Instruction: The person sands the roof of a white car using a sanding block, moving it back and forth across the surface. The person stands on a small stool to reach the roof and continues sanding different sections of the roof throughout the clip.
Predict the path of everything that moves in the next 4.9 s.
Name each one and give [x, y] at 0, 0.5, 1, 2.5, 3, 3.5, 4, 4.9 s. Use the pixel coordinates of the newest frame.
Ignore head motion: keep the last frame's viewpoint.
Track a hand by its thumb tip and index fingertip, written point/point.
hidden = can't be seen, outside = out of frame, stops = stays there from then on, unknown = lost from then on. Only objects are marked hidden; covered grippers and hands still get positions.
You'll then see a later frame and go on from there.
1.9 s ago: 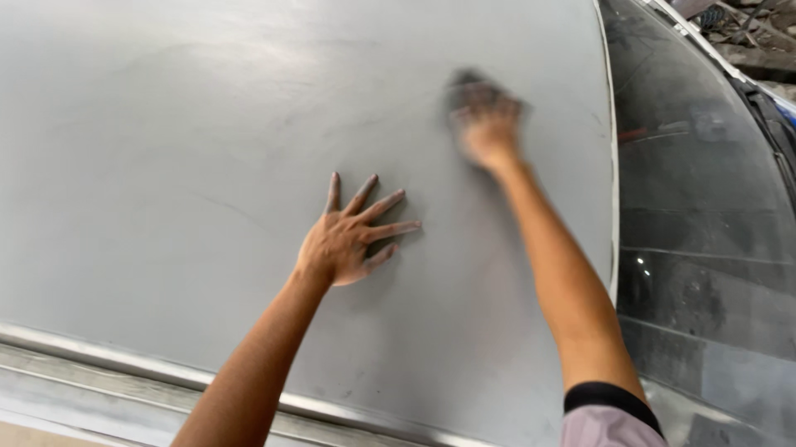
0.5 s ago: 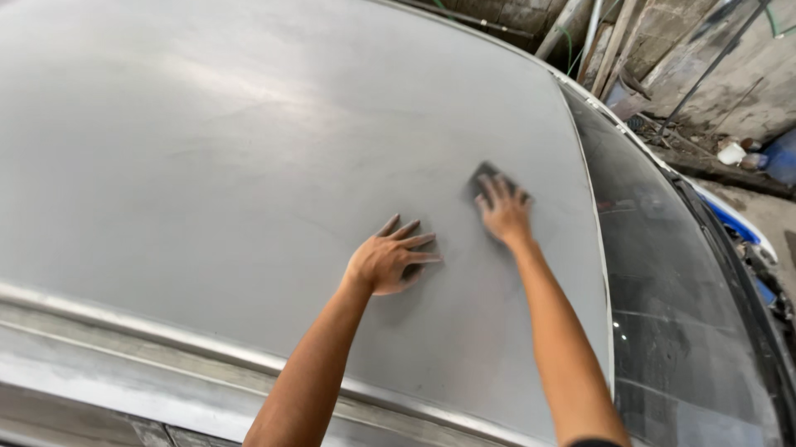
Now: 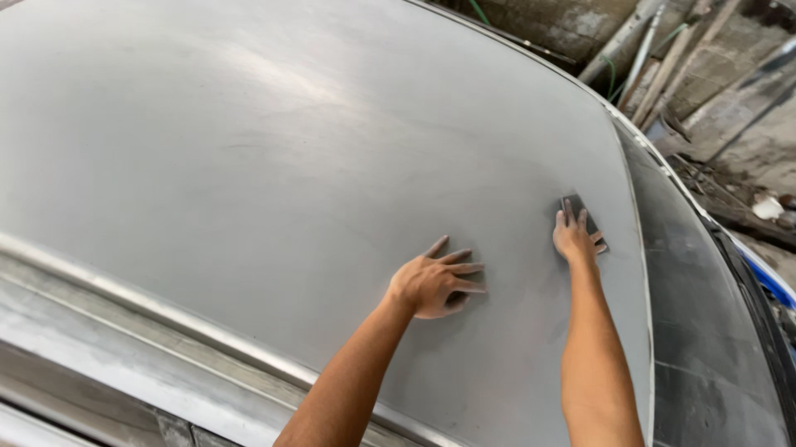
dark gray square sanding pad: [580, 223] [539, 214] [512, 188] [405, 149] [312, 187] [269, 214] [303, 195] [487, 339]
left hand: [462, 301]/[482, 291] [431, 298]/[447, 282] [426, 302]/[444, 290] [428, 304]/[447, 288] [435, 303]/[450, 277] [431, 302]/[442, 282] [428, 297]/[438, 276] [454, 353]/[495, 324]
right hand: [533, 204]/[543, 191] [509, 204]/[517, 182] [483, 190]/[486, 168] [374, 169]/[377, 143] [322, 202]/[316, 177] [281, 229]/[269, 193] [324, 204]/[316, 181] [483, 369]/[493, 335]

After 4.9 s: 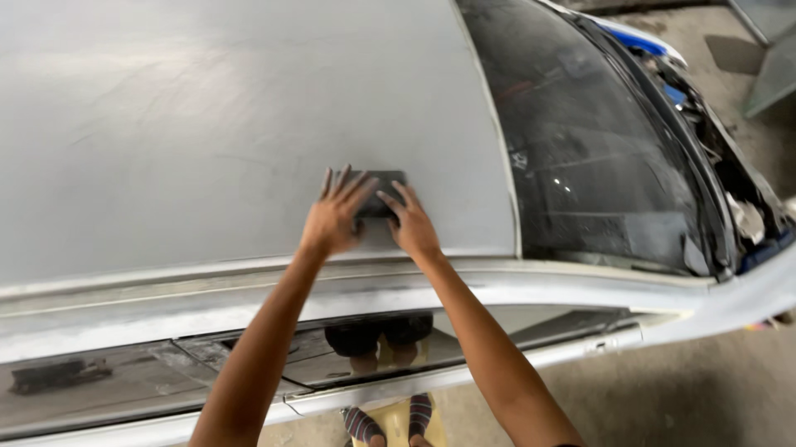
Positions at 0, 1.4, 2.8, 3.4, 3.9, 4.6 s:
dark gray square sanding pad: [374, 194] [239, 242] [242, 237] [240, 241] [237, 246] [233, 249]
left hand: [352, 216]/[367, 176] [275, 254]/[274, 216] [274, 258]/[261, 221] [273, 260]/[258, 224] [267, 265]/[255, 227] [261, 268]/[250, 229]
right hand: [390, 219]/[382, 190] [443, 213]/[441, 193] [437, 221]/[442, 199] [361, 219]/[344, 203] [345, 263]/[337, 230] [318, 189]/[311, 154]

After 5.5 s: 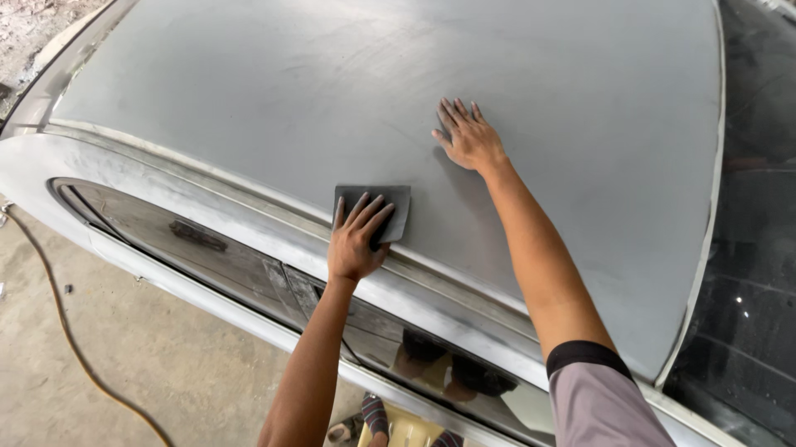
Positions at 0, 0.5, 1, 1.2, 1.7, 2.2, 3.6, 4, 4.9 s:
dark gray square sanding pad: [372, 214] [373, 209] [373, 199] [373, 198] [374, 202] [373, 201] [365, 151] [523, 256] [447, 195]
left hand: [385, 242]/[391, 204] [388, 233]/[395, 198] [389, 221]/[393, 182] [390, 224]/[388, 182] [389, 228]/[384, 184] [392, 226]/[385, 184] [390, 172]/[385, 128] [524, 272]/[561, 250] [496, 217]/[504, 179]
right hand: [427, 131]/[434, 95] [437, 319]/[421, 289] [459, 257]/[471, 218] [429, 279]/[426, 238] [411, 249]/[414, 207] [395, 283]/[395, 253] [568, 297]/[576, 270] [593, 310]/[598, 286] [596, 314]/[604, 297]

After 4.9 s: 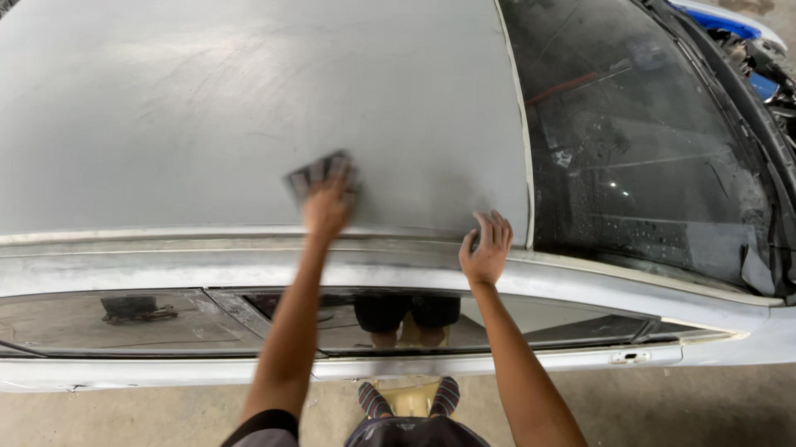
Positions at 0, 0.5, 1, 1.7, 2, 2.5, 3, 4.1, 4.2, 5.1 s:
dark gray square sanding pad: [322, 181] [330, 191] [354, 172] [351, 185] [441, 207] [394, 208] [417, 220] [452, 237] [447, 238] [465, 236]
left hand: [369, 184]/[362, 151] [376, 201]/[367, 171] [369, 184]/[387, 153] [411, 198]/[411, 175] [464, 236]/[474, 218] [429, 238]/[438, 215] [456, 252]/[465, 226] [480, 273]/[495, 253] [482, 271]/[494, 250] [473, 266]/[488, 247]
right hand: [477, 230]/[476, 214] [532, 225]/[541, 210] [535, 234]/[540, 219] [534, 240]/[537, 225] [541, 241]/[542, 227] [541, 244]/[541, 230] [541, 243]/[539, 230] [536, 243]/[532, 232] stops

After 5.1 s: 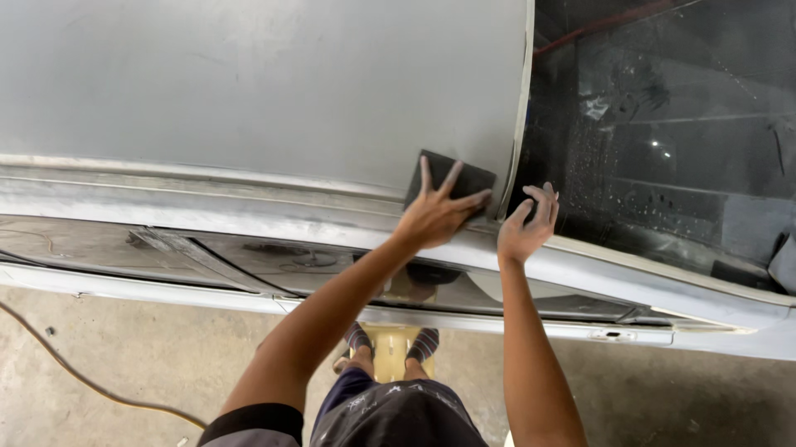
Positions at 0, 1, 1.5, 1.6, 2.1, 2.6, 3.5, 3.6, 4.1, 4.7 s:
dark gray square sanding pad: [450, 187] [428, 186] [382, 168] [443, 181] [366, 154] [362, 170] [403, 176] [446, 180] [451, 184] [382, 176]
left hand: [454, 222]/[475, 202] [457, 220]/[477, 203] [406, 207]/[423, 179] [445, 219]/[467, 195] [382, 180]/[394, 159] [222, 148]/[202, 120] [254, 189]/[249, 183] [256, 191]/[251, 185] [253, 201]/[251, 192] [245, 199]/[241, 186]
right hand: [529, 202]/[525, 191] [526, 198]/[520, 187] [531, 193]/[526, 185] [537, 192]/[532, 185] [436, 189]/[429, 155] [378, 204]/[346, 169] [399, 213]/[375, 180] [420, 211]/[399, 175] [431, 220]/[418, 185] [402, 219]/[383, 188]

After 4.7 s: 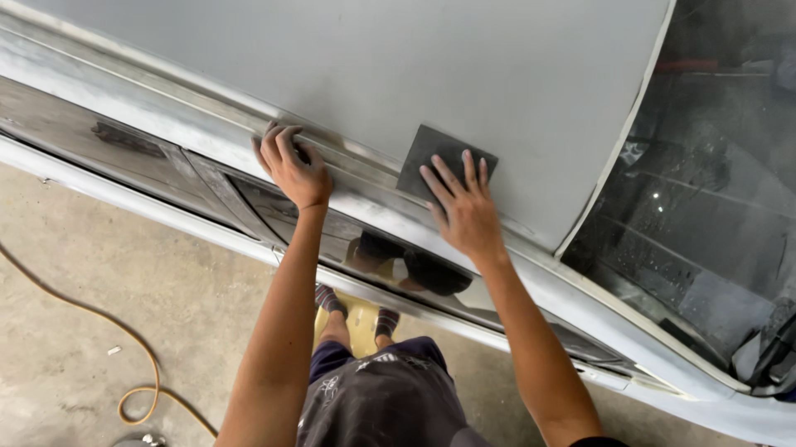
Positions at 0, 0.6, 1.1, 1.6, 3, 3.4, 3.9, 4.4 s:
dark gray square sanding pad: [448, 168] [475, 176] [401, 142] [377, 131] [293, 98] [268, 84] [252, 75] [251, 68]
left hand: [297, 144]/[298, 129] [300, 138]/[294, 120] [269, 121]/[258, 107] [251, 121]/[244, 114] [191, 104]/[168, 79] [187, 107]/[157, 80] stops
right hand: [451, 216]/[447, 181] [448, 207]/[438, 176] [384, 176]/[364, 143] [355, 161]/[334, 128] [281, 126]/[255, 96] [267, 118]/[233, 92] [252, 112]/[219, 85] [265, 111]/[236, 84]

